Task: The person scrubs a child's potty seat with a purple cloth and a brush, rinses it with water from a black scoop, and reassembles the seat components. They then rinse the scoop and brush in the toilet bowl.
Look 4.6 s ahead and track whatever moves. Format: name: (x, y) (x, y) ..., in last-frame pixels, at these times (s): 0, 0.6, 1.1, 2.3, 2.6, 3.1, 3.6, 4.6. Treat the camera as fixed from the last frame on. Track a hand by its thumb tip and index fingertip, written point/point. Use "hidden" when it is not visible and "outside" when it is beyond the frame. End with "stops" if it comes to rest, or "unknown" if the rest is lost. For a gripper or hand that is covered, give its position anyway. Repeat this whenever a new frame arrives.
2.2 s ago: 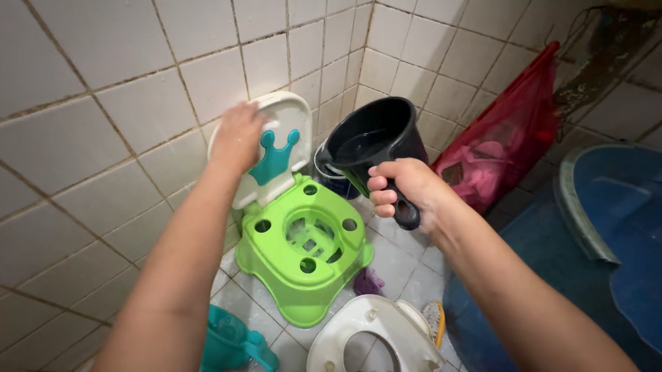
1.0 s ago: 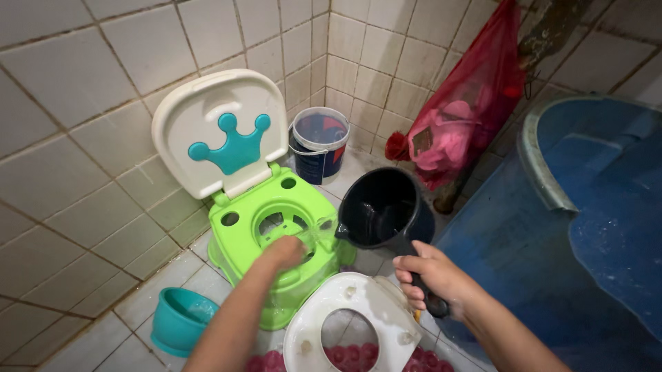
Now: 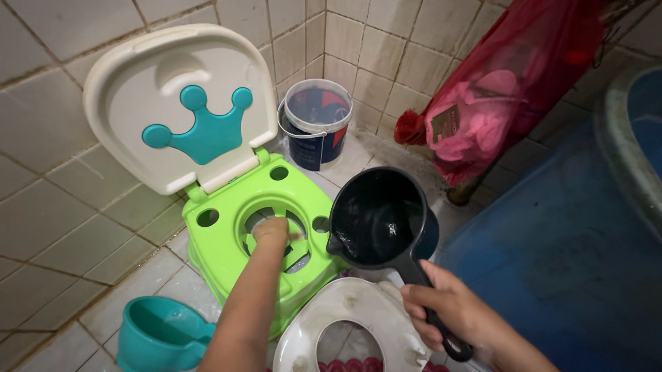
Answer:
black water scoop: (382, 219) (376, 229) (271, 210) (177, 229) (171, 228) (173, 227) (175, 226) (184, 225)
purple cloth: hidden hidden hidden (274, 220) (275, 238) (276, 250) (275, 256) (314, 240)
left hand: (297, 238)/(280, 230) (331, 246)/(320, 239) (238, 244)/(234, 220) (123, 256)/(123, 226) (116, 256)/(113, 218) (118, 250)/(115, 217) (117, 250)/(117, 217) (129, 247)/(126, 213)
right hand: (403, 291)/(411, 293) (372, 294)/(373, 283) (363, 249)/(366, 251) (287, 239)/(289, 229) (291, 262)/(286, 260) (281, 262)/(277, 259) (266, 258)/(255, 253) (317, 231)/(317, 228)

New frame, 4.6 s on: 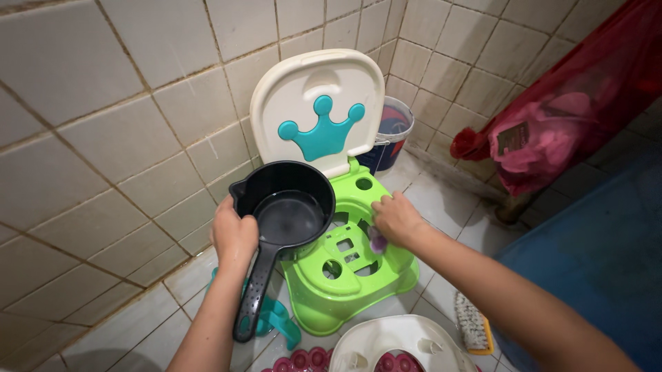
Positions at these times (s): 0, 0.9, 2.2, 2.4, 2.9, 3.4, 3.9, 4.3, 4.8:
black water scoop: (286, 207) (325, 205) (288, 201) (286, 204) (249, 207) (240, 206) (221, 196) (223, 199) (228, 204)
purple cloth: (376, 241) (359, 256) (397, 229) (397, 242) (354, 277) (321, 237) (314, 253) (346, 252) (346, 182)
left hand: (244, 218)/(242, 191) (295, 209)/(287, 170) (254, 214)/(254, 188) (251, 217)/(250, 186) (216, 225)/(217, 201) (206, 225)/(205, 199) (189, 224)/(187, 203) (192, 228)/(189, 208) (197, 231)/(191, 204)
right hand: (385, 230)/(385, 228) (365, 241)/(359, 245) (398, 266)/(384, 258) (394, 274)/(376, 262) (360, 284)/(349, 266) (323, 245)/(310, 234) (303, 290)/(297, 280) (352, 252)/(337, 246) (346, 196)/(336, 180)

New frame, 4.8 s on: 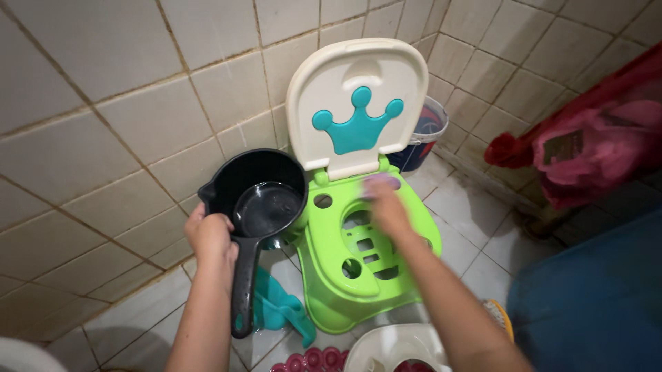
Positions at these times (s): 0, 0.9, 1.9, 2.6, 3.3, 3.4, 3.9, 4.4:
black water scoop: (259, 196) (281, 194) (245, 199) (351, 180) (305, 217) (316, 219) (419, 202) outside
purple cloth: (380, 185) (391, 166) (316, 185) (377, 241) (388, 312) (411, 351) outside outside
left hand: (227, 221)/(223, 193) (251, 216)/(245, 185) (216, 225)/(210, 199) (331, 192)/(332, 140) (275, 223)/(285, 175) (290, 223)/(306, 176) (371, 198)/(382, 152) outside
right hand: (377, 199)/(367, 181) (391, 180)/(385, 159) (319, 196)/(314, 178) (379, 217)/(370, 223) (396, 337)/(378, 323) (412, 346)/(397, 340) (427, 348)/(421, 297) outside

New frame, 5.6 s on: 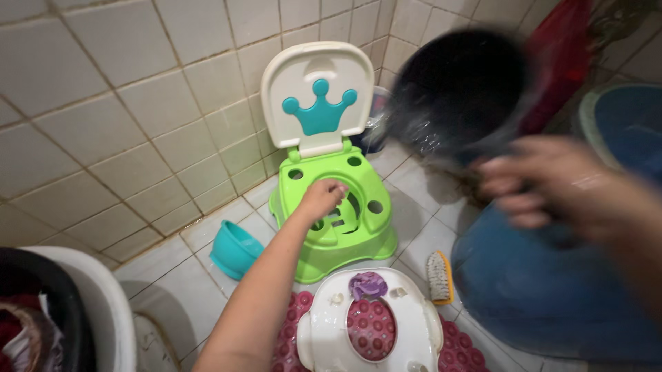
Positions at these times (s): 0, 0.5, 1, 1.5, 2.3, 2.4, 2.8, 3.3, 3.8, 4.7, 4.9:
black water scoop: (460, 95) (342, 174) (368, 161) (359, 107) (433, 113) (427, 119) (417, 120) (419, 119) (431, 127) (441, 132) (449, 139)
teal potty bowl insert: (237, 250) (230, 252) (265, 195) (314, 205) (354, 183) (343, 194) (343, 201) (344, 205) (352, 211) (346, 163) (371, 165)
left hand: (339, 194)/(337, 196) (256, 274)/(255, 265) (253, 216)/(253, 203) (320, 179)/(316, 172) (350, 211)/(359, 206) (332, 220)/(346, 218) (356, 251)/(344, 232) (360, 237)/(351, 239) (345, 196)/(333, 179) (343, 185)/(334, 156) (349, 243)/(386, 217)
right hand: (499, 168)/(495, 169) (361, 223)/(365, 223) (384, 217)/(390, 216) (366, 178)/(374, 170) (434, 185)/(451, 174) (434, 195)/(450, 184) (429, 194)/(441, 183) (429, 193)/(444, 179) (436, 192)/(450, 177) (440, 190)/(454, 175) (442, 190)/(457, 179)

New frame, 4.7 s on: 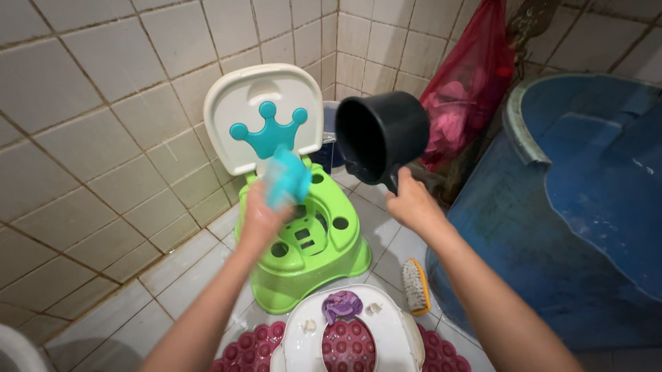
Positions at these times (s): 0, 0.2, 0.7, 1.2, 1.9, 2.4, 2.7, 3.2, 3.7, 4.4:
black water scoop: (381, 136) (391, 142) (393, 139) (389, 146) (393, 133) (402, 134) (394, 135) (390, 144) (377, 160) (356, 166)
purple cloth: (342, 305) (342, 305) (342, 305) (342, 305) (342, 305) (342, 305) (342, 305) (342, 305) (342, 305) (246, 298)
teal potty bowl insert: (286, 180) (310, 179) (325, 171) (343, 201) (337, 194) (294, 183) (297, 181) (297, 209) (297, 221) (297, 221)
left hand: (293, 202)/(280, 174) (308, 260)/(337, 228) (312, 251)/(346, 229) (339, 241)/(345, 206) (358, 248)/(343, 223) (267, 204)/(278, 183) (274, 196)/(284, 181) (323, 226)/(319, 217) (335, 282)/(337, 272) (258, 262)/(250, 270)
right hand: (389, 192)/(400, 176) (392, 192)/(405, 180) (388, 179)/(399, 186) (368, 203)/(387, 190) (364, 198)/(386, 182) (397, 161)/(394, 177) (393, 165)/(388, 179) (384, 176)/(386, 189) (376, 190)/(380, 203) (360, 198)/(367, 209)

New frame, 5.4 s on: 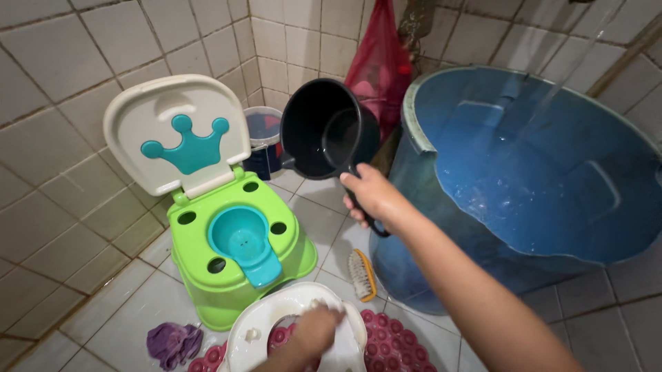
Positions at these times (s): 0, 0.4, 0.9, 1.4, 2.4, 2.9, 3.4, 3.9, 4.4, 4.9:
black water scoop: (329, 129) (359, 113) (390, 64) (485, 169) (284, 96) (284, 82) (311, 147) (306, 167) (309, 177) (299, 184)
white potty seat ring: (295, 333) (301, 335) (330, 252) (314, 214) (213, 192) (210, 188) (199, 203) (217, 201) (212, 203) (197, 206)
left hand: (328, 331)/(338, 318) outside/(339, 353) (301, 223)/(308, 220) (278, 201)/(286, 201) (243, 178)/(242, 171) (230, 179)/(230, 165) (192, 231)/(197, 227) (229, 229)/(238, 222) (224, 230)/(231, 222) (213, 232)/(217, 225)
right hand: (343, 175)/(348, 181) (368, 162)/(373, 166) (463, 130)/(461, 133) (495, 213)/(501, 209) (330, 122)/(335, 131) (316, 118)/(325, 126) (331, 172)/(335, 178) (329, 189)/(335, 193) (333, 200)/(341, 204) (322, 204)/(331, 208)

